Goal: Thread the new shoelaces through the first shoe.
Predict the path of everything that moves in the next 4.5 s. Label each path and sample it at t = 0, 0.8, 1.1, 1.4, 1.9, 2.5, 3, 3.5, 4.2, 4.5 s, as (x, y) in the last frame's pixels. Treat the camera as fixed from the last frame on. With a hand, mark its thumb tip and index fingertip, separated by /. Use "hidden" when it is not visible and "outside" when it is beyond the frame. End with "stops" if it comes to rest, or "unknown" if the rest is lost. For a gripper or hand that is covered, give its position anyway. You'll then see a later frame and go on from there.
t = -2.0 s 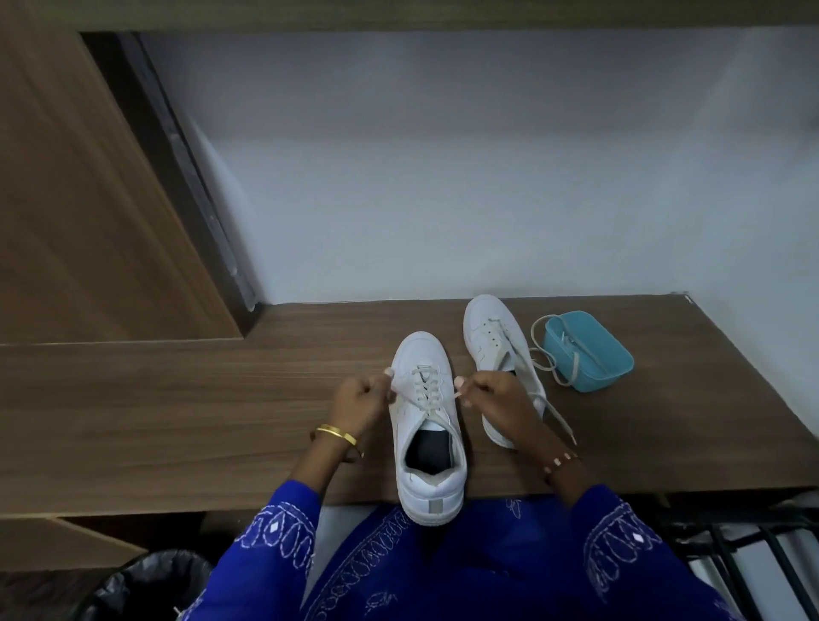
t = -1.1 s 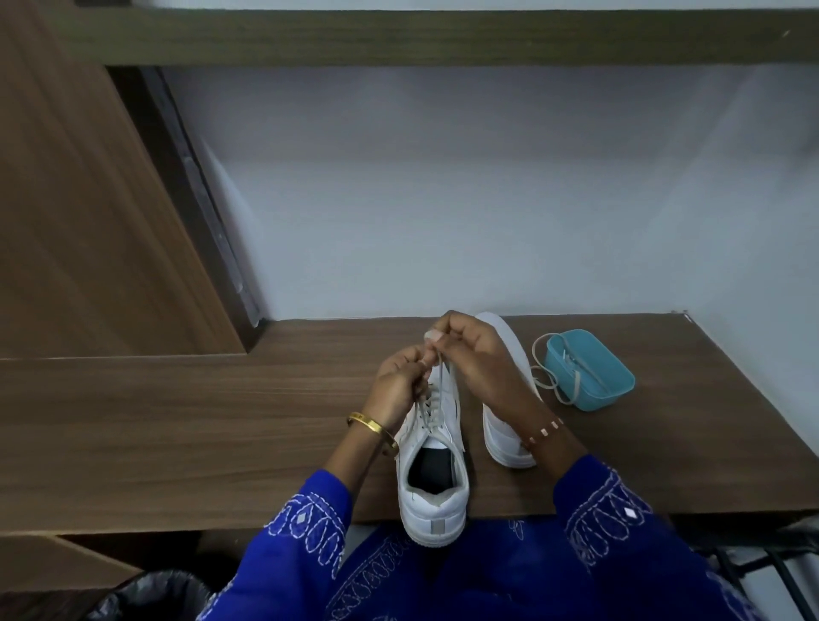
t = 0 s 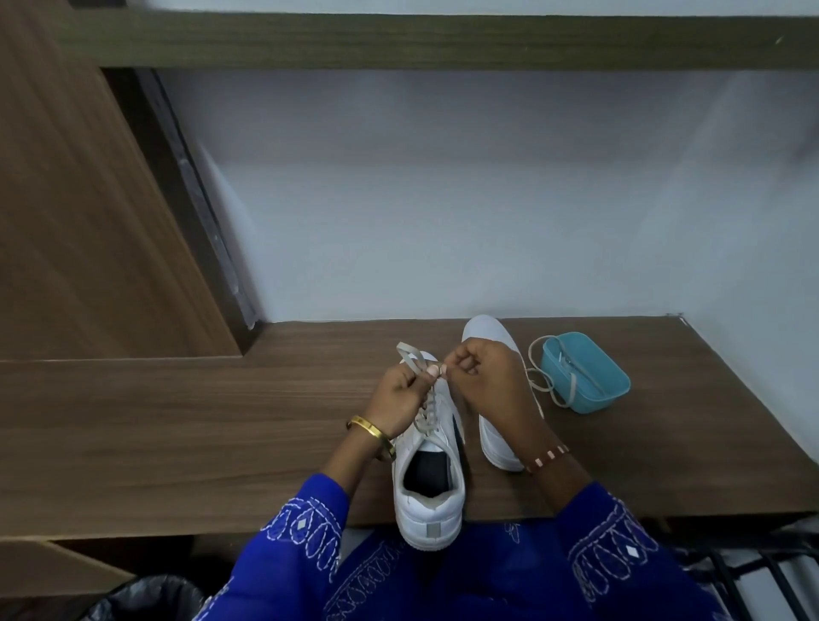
off-white shoelace: (427, 394) (423, 402) (420, 410) (426, 400) (428, 398) (427, 409) (427, 400) (435, 384) stops
left hand: (432, 365)/(440, 391) (427, 370)/(447, 373) (421, 377)/(436, 374) (418, 382)/(432, 373) (422, 378)/(438, 377) (388, 369)/(400, 372) (416, 373)/(424, 372) (423, 357)/(435, 377) (433, 359)/(440, 383) (423, 379)/(439, 384)
right hand: (448, 364)/(445, 367) (428, 430)/(420, 440) (443, 425)/(436, 427) (465, 395)/(463, 394) (434, 376)/(427, 359) (494, 312)/(494, 321) (487, 301)/(478, 307) (492, 351)/(485, 366) (437, 363)/(447, 369) (453, 357)/(454, 359)

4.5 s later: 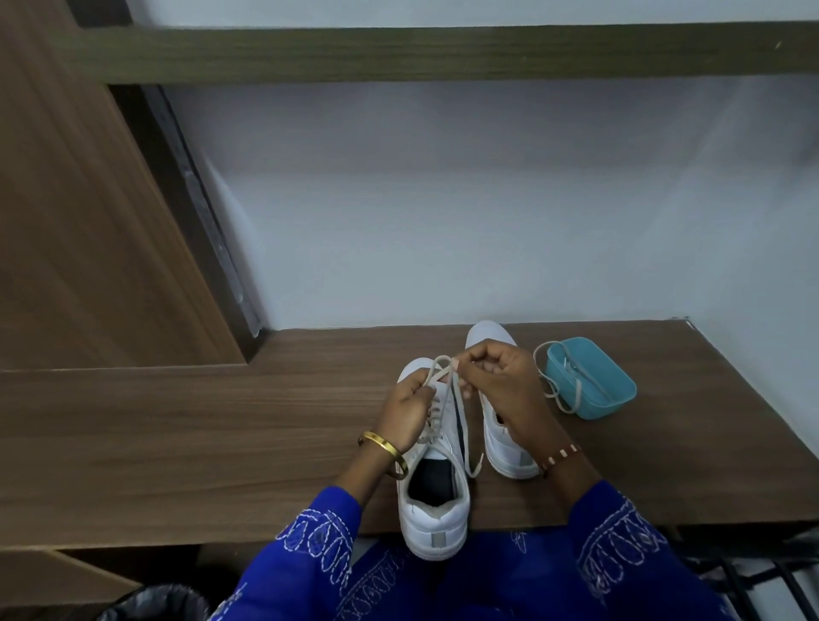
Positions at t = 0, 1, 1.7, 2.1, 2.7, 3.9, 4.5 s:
white sneaker: (433, 460) (433, 460) (433, 460) (433, 460) (433, 460) (423, 450) (355, 392)
off-white shoelace: (439, 391) (434, 403) (431, 409) (430, 415) (425, 408) (358, 370) (358, 370)
left hand: (426, 386)/(442, 392) (433, 378)/(451, 403) (433, 389)/(447, 405) (419, 393)/(437, 388) (407, 401)/(422, 397) (409, 469)/(399, 438) (337, 408)/(327, 391)
right hand: (456, 365)/(457, 367) (466, 363)/(461, 367) (459, 375)/(444, 372) (431, 400)/(415, 402) (445, 381)/(445, 390) (439, 463)/(456, 466) (366, 405)/(380, 407)

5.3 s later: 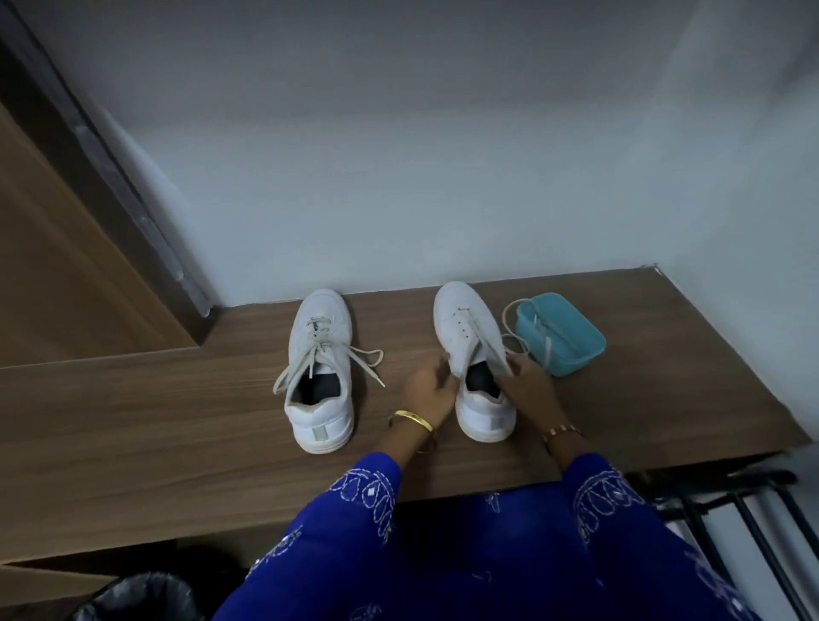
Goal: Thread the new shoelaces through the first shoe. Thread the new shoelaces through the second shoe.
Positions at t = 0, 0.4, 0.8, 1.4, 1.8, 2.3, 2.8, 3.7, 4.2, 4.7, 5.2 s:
white sneaker: (473, 361) (458, 388) (430, 411) stops
off-white shoelace: (527, 333) (527, 333) (527, 333) (527, 333) (526, 329) (516, 291) (512, 299) (450, 215) (433, 44) (433, 127) outside
left hand: (453, 375)/(445, 355) (435, 415)/(430, 382) (421, 436)/(412, 409) (481, 367)/(481, 339) (524, 369)/(524, 343) (535, 338)/(529, 338) (468, 269)/(479, 298) (482, 121)/(463, 170) outside/(400, 18) (472, 15)/(468, 61) outside
right hand: (497, 379)/(499, 374) (477, 414)/(483, 401) (454, 434)/(452, 408) (533, 347)/(537, 335) (552, 338)/(556, 343) (531, 253)/(531, 261) (553, 299)/(557, 305) (501, 146)/(481, 162) (543, 166)/(524, 176) (468, 94)/(462, 104) outside

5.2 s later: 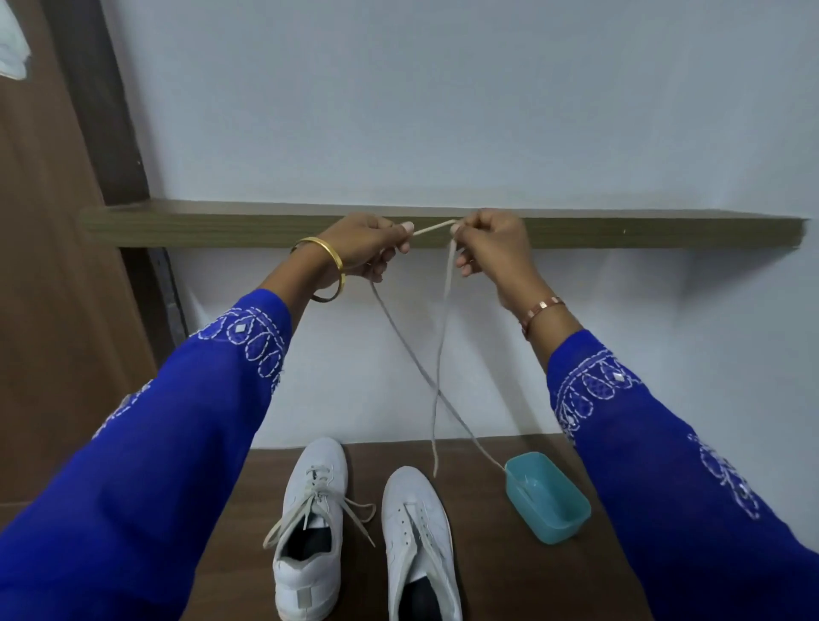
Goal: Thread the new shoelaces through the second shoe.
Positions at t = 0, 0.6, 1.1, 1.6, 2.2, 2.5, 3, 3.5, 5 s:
off-white shoelace: (427, 230) (409, 180) (406, 201) (413, 280) (417, 295) (425, 321) (438, 390) (406, 448) (401, 479)
left hand: (414, 222)/(406, 250) (388, 158)/(399, 179) (391, 173)/(404, 178) (413, 198)/(428, 203) (416, 205)/(432, 213) (418, 307)/(453, 339) (398, 412)/(401, 434) (385, 401)/(390, 408) (397, 468)/(410, 468)
right hand: (459, 227)/(457, 234) (480, 251)/(474, 257) (473, 307)/(469, 311) (447, 266)/(446, 263) (407, 269)/(408, 272) (430, 241)/(430, 247) (455, 309)/(456, 313) (425, 497)/(417, 488) (411, 500)/(405, 505)

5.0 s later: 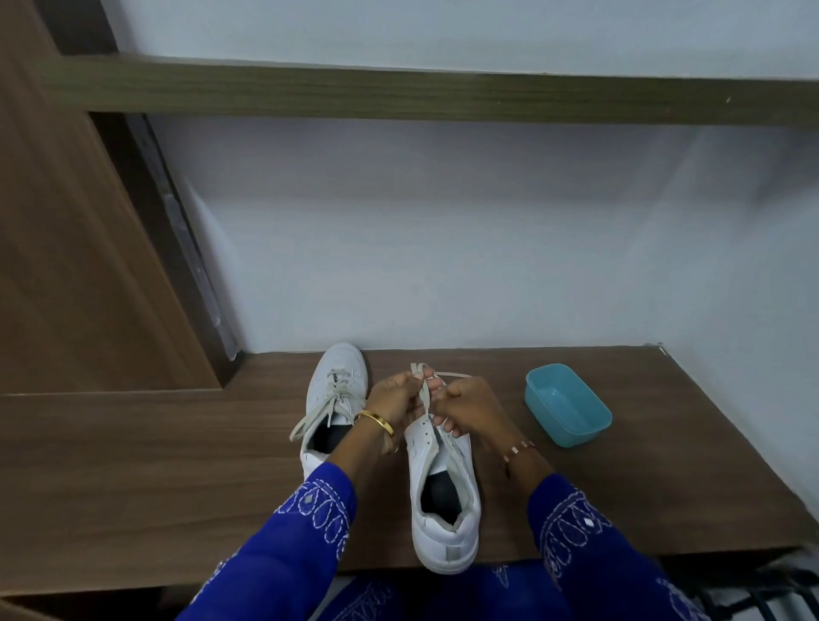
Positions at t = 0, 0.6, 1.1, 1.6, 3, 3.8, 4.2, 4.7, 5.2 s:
off-white shoelace: (426, 387) (429, 387) (431, 387) (435, 386) (444, 378) stops
left hand: (422, 376)/(435, 376) (428, 386)/(442, 384) (426, 393)/(436, 398) (434, 393)/(438, 399) (429, 420)/(431, 409) (439, 422)/(436, 412) (436, 419)/(432, 409) (430, 406)/(429, 408) (406, 397)/(411, 397)
right hand: (436, 406)/(429, 411) (437, 404)/(436, 411) (442, 404)/(441, 409) (440, 411)/(442, 415) (456, 416)/(462, 422) (455, 398)/(453, 405) (454, 403)/(448, 406) (454, 411)/(449, 406) (457, 429)/(451, 413)

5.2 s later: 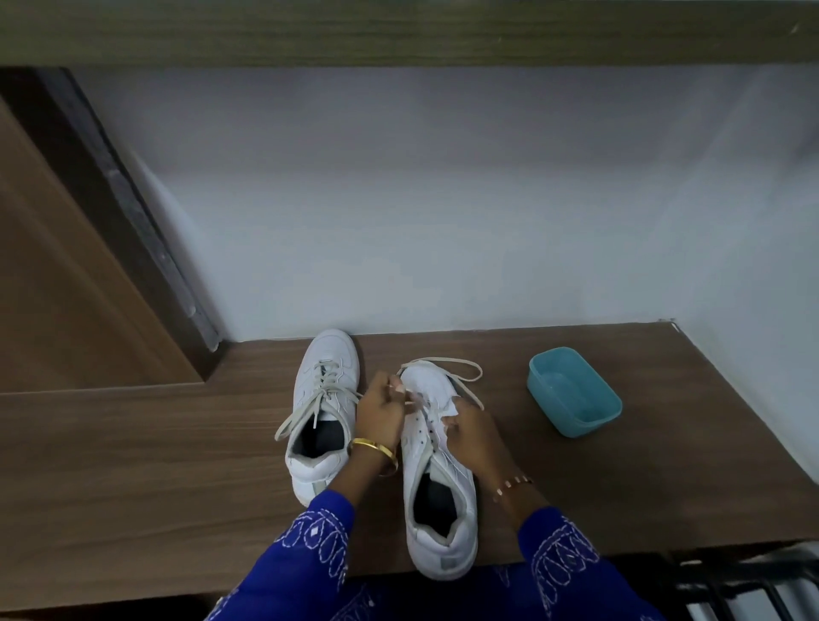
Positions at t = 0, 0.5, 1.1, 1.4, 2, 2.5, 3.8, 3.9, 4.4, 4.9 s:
off-white shoelace: (436, 374) (427, 381) (457, 371) (466, 400) (442, 395) (467, 398) (457, 435) (458, 437) (449, 412) (447, 403)
left hand: (398, 393)/(403, 395) (405, 372)/(411, 377) (428, 440)/(425, 409) (428, 438)/(427, 408) (428, 441)/(427, 409) (429, 442)/(428, 412) (429, 441)/(426, 411) (430, 440)/(427, 409) (421, 432)/(427, 407) (424, 425)/(409, 401)
right hand: (455, 424)/(448, 406) (430, 411)/(431, 423) (509, 277)/(489, 291) (573, 306)/(572, 345) (455, 429)/(458, 440) (487, 379)/(484, 399) (462, 438)/(468, 452) (462, 441)/(465, 453) (449, 393)/(462, 420) (451, 381)/(448, 381)

